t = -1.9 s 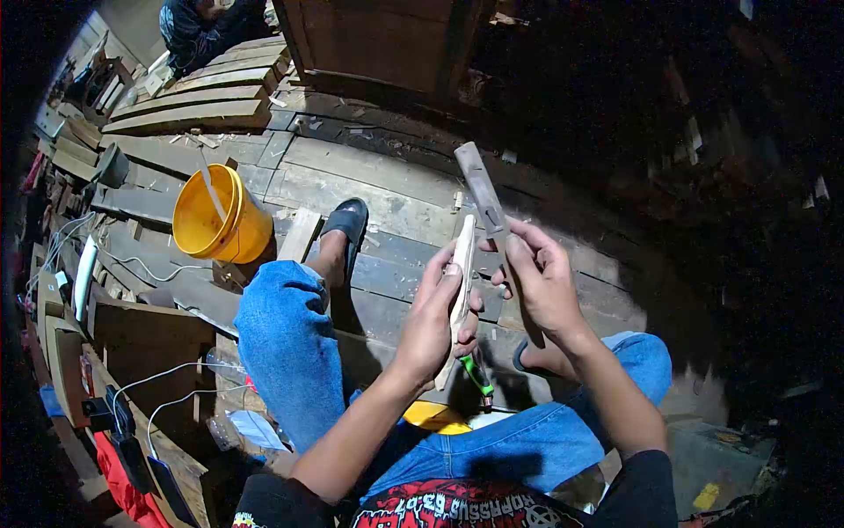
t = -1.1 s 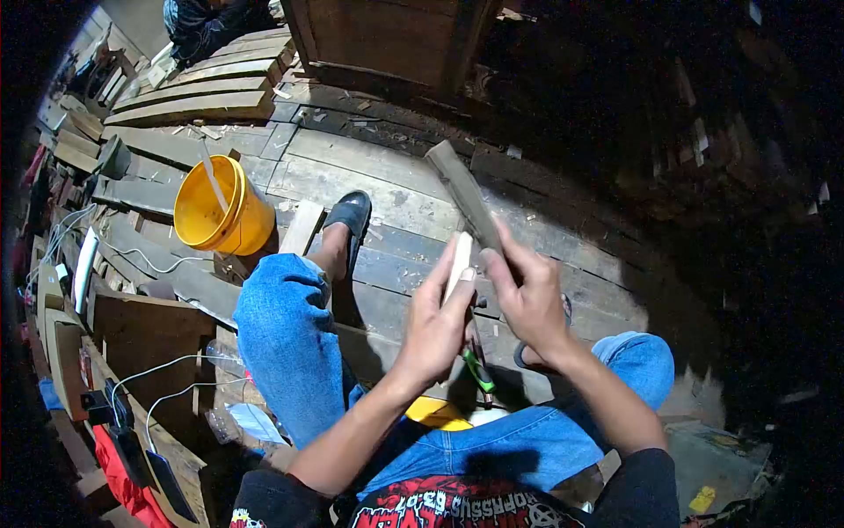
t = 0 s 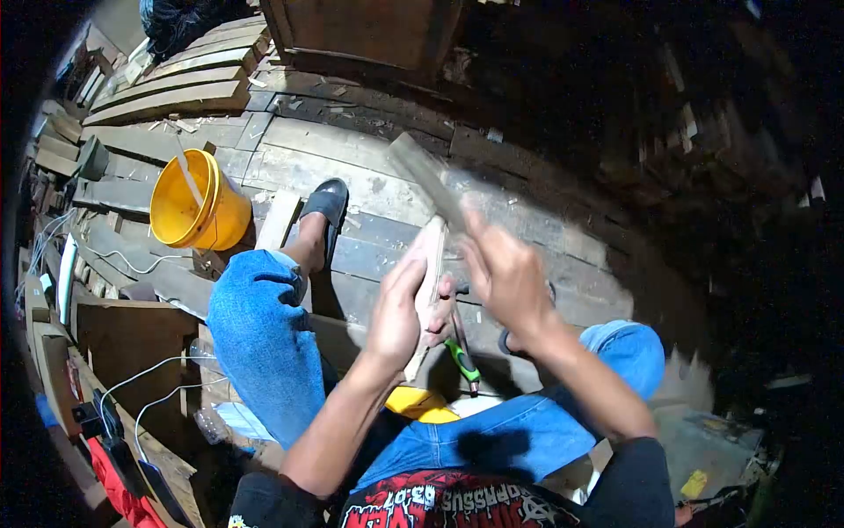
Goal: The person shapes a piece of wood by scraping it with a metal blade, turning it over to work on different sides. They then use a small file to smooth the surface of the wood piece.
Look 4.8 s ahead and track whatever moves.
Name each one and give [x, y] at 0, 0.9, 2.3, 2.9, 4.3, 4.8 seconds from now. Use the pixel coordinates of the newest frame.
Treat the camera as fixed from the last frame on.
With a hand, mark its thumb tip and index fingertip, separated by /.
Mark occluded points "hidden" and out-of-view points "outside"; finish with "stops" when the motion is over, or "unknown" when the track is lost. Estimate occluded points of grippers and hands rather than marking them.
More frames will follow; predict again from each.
pale tapered wood piece: [427, 296] [439, 295] [424, 299] [414, 305] [416, 301] [410, 306]
left hand: [424, 249]/[445, 231] [434, 256]/[446, 230] [418, 253]/[442, 237] [408, 251]/[432, 257] [411, 256]/[441, 259] [405, 254]/[434, 255]
right hand: [462, 239]/[469, 189] [469, 240]/[475, 193] [462, 253]/[466, 204] [459, 260]/[460, 209] [458, 247]/[459, 199] [450, 255]/[454, 208]

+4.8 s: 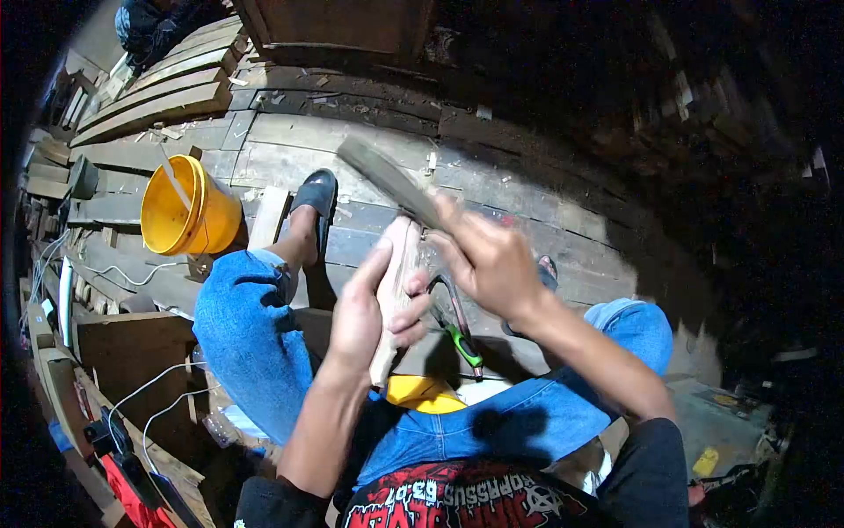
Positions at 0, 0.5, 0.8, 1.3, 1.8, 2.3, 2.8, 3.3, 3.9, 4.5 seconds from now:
pale tapered wood piece: [394, 297] [380, 275] [409, 270] [455, 289] [439, 291] [432, 294] [419, 276] [413, 276] [415, 268] [423, 271]
long gray-brown filing stick: [433, 215] [548, 133] [594, 121] [572, 147] [522, 178] [506, 177] [491, 222] [471, 208] [483, 218] [496, 238]
left hand: [385, 242]/[416, 240] [358, 235]/[400, 235] [386, 232]/[452, 212] [432, 243]/[486, 256] [462, 263]/[475, 268] [446, 247]/[459, 263] [414, 238]/[422, 215] [408, 259]/[413, 216] [407, 250]/[421, 215] [414, 251]/[436, 225]
right hand: [435, 240]/[433, 189] [539, 139]/[552, 106] [582, 115]/[580, 94] [540, 163]/[546, 140] [475, 237]/[492, 169] [504, 178]/[485, 181] [494, 201]/[476, 221] [482, 198]/[468, 178] [490, 190]/[467, 201] [488, 195]/[469, 202]

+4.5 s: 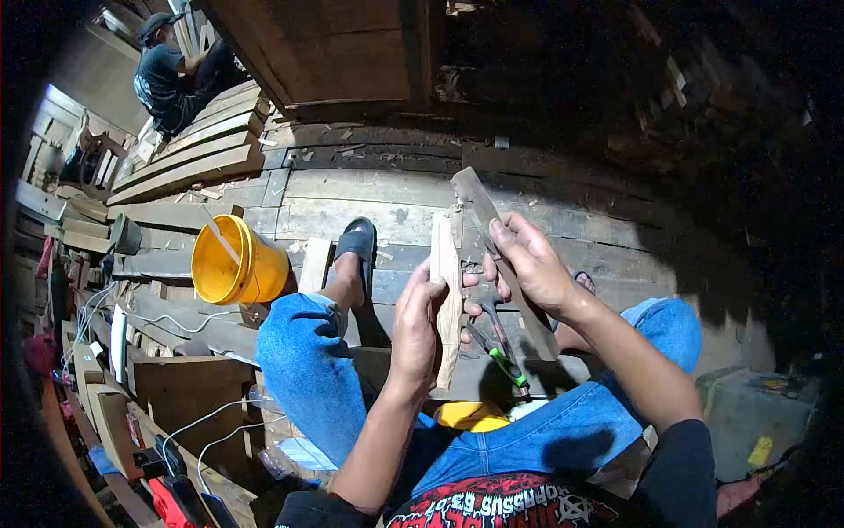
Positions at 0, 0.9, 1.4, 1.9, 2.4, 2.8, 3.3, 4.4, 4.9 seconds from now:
pale tapered wood piece: [447, 298] [453, 316] [443, 320] [447, 319] [446, 307] [454, 325] [462, 322] [468, 298] [453, 308]
long gray-brown filing stick: [508, 261] [503, 261] [491, 268] [495, 266] [527, 226] [504, 258] [503, 262] [552, 241] [531, 248]
left hand: [436, 281]/[455, 258] [444, 276]/[442, 248] [434, 279]/[424, 250] [442, 277]/[434, 245] [441, 274]/[445, 243] [453, 282]/[439, 244] [460, 284]/[460, 252] [464, 273]/[484, 281] [457, 280]/[466, 269]
right hand: [493, 225]/[482, 234] [473, 257]/[476, 223] [463, 262]/[468, 228] [469, 265]/[475, 236] [506, 218]/[516, 189] [481, 259]/[491, 234] [482, 251]/[499, 243] [531, 223]/[526, 208] [518, 222]/[490, 223]

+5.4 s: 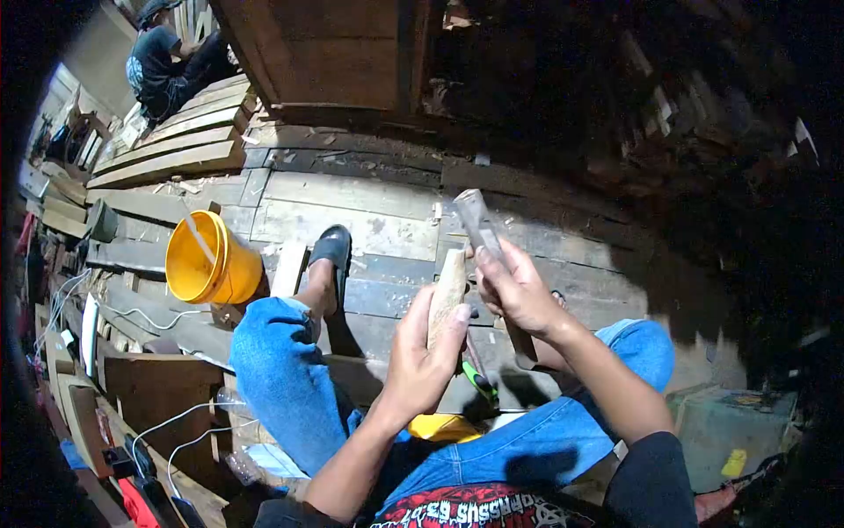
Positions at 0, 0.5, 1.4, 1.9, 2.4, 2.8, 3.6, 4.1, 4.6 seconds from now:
pale tapered wood piece: [444, 319] [439, 312] [439, 333] [440, 325] [429, 323] [426, 325] [441, 329] [438, 333] [431, 332]
long gray-brown filing stick: [497, 275] [481, 282] [489, 291] [480, 300] [478, 294] [476, 287] [469, 285] [478, 277] [478, 278]
left hand: [465, 311]/[464, 299] [427, 289]/[454, 268] [427, 288]/[460, 284] [442, 293]/[437, 269] [428, 304]/[418, 260] [420, 305]/[419, 262] [434, 297]/[435, 265] [431, 293]/[442, 269] [422, 279]/[452, 305]
right hand: [482, 248]/[462, 253] [478, 245]/[461, 258] [482, 240]/[459, 241] [466, 263]/[461, 229] [457, 257]/[450, 219] [457, 255]/[454, 218] [445, 263]/[452, 229] [459, 267]/[462, 225] [457, 272]/[454, 229]

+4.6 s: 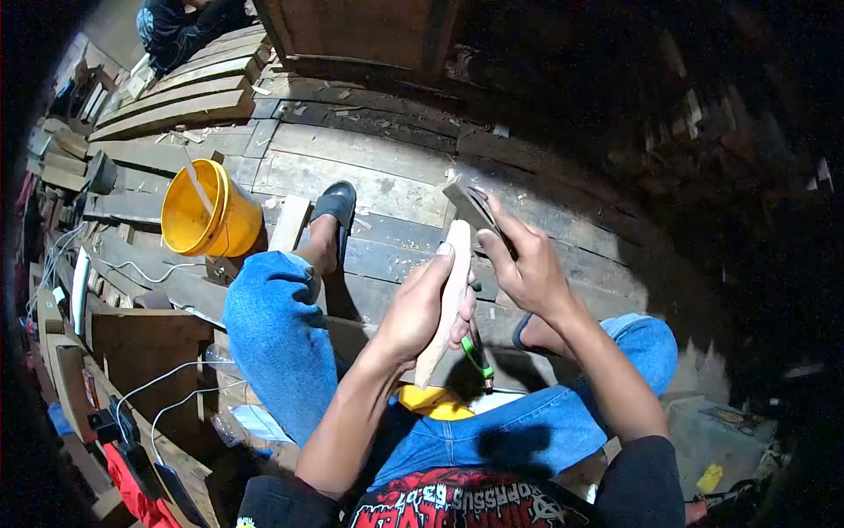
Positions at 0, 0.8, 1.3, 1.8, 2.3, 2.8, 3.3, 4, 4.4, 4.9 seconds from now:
pale tapered wood piece: [447, 304] [441, 302] [447, 300] [462, 308] [434, 288] [452, 298] [451, 293] [455, 290] [452, 292] [445, 291]
long gray-brown filing stick: [502, 251] [500, 251] [498, 247] [499, 243] [532, 235] [550, 248] [522, 272] [504, 262] [496, 255] [487, 252]
left hand: [444, 245]/[472, 276] [438, 246]/[465, 276] [439, 249]/[467, 280] [453, 255]/[482, 292] [418, 243]/[459, 275] [445, 243]/[474, 260] [446, 263]/[461, 245] [454, 257]/[464, 236] [452, 258]/[458, 235] [445, 254]/[454, 229]
right hand: [481, 241]/[482, 195] [474, 245]/[481, 199] [472, 251]/[474, 204] [474, 244]/[469, 209] [508, 215]/[515, 177] [545, 216]/[538, 191] [516, 223]/[497, 217] [493, 233]/[490, 206] [485, 242]/[484, 192] [480, 241]/[480, 188]

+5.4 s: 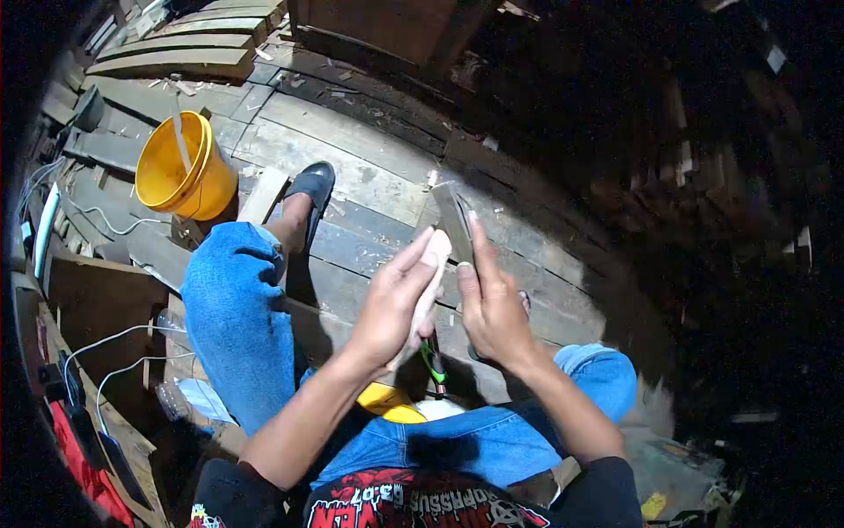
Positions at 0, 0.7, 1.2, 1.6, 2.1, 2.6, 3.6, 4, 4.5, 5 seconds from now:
pale tapered wood piece: [423, 298] [422, 301] [423, 296] [432, 288] [420, 292] [403, 296] [422, 286] [404, 288] [401, 287] [409, 288]
long gray-brown filing stick: [471, 268] [473, 264] [472, 266] [480, 251] [472, 262] [469, 283] [492, 244] [471, 272] [469, 255] [479, 247]
left hand: [433, 256]/[438, 234] [433, 257]/[438, 235] [444, 266]/[440, 235] [442, 271]/[440, 239] [438, 263]/[434, 230] [437, 274]/[429, 233] [444, 284]/[442, 257] [431, 289]/[427, 252] [428, 296]/[423, 253] [431, 299]/[432, 262]
right hand: [467, 259]/[479, 205] [467, 257]/[474, 203] [466, 264]/[474, 211] [471, 247]/[483, 194] [461, 263]/[474, 205] [463, 274]/[471, 219] [465, 264]/[472, 206] [457, 267]/[466, 210] [458, 262]/[457, 210] [455, 263]/[453, 212]

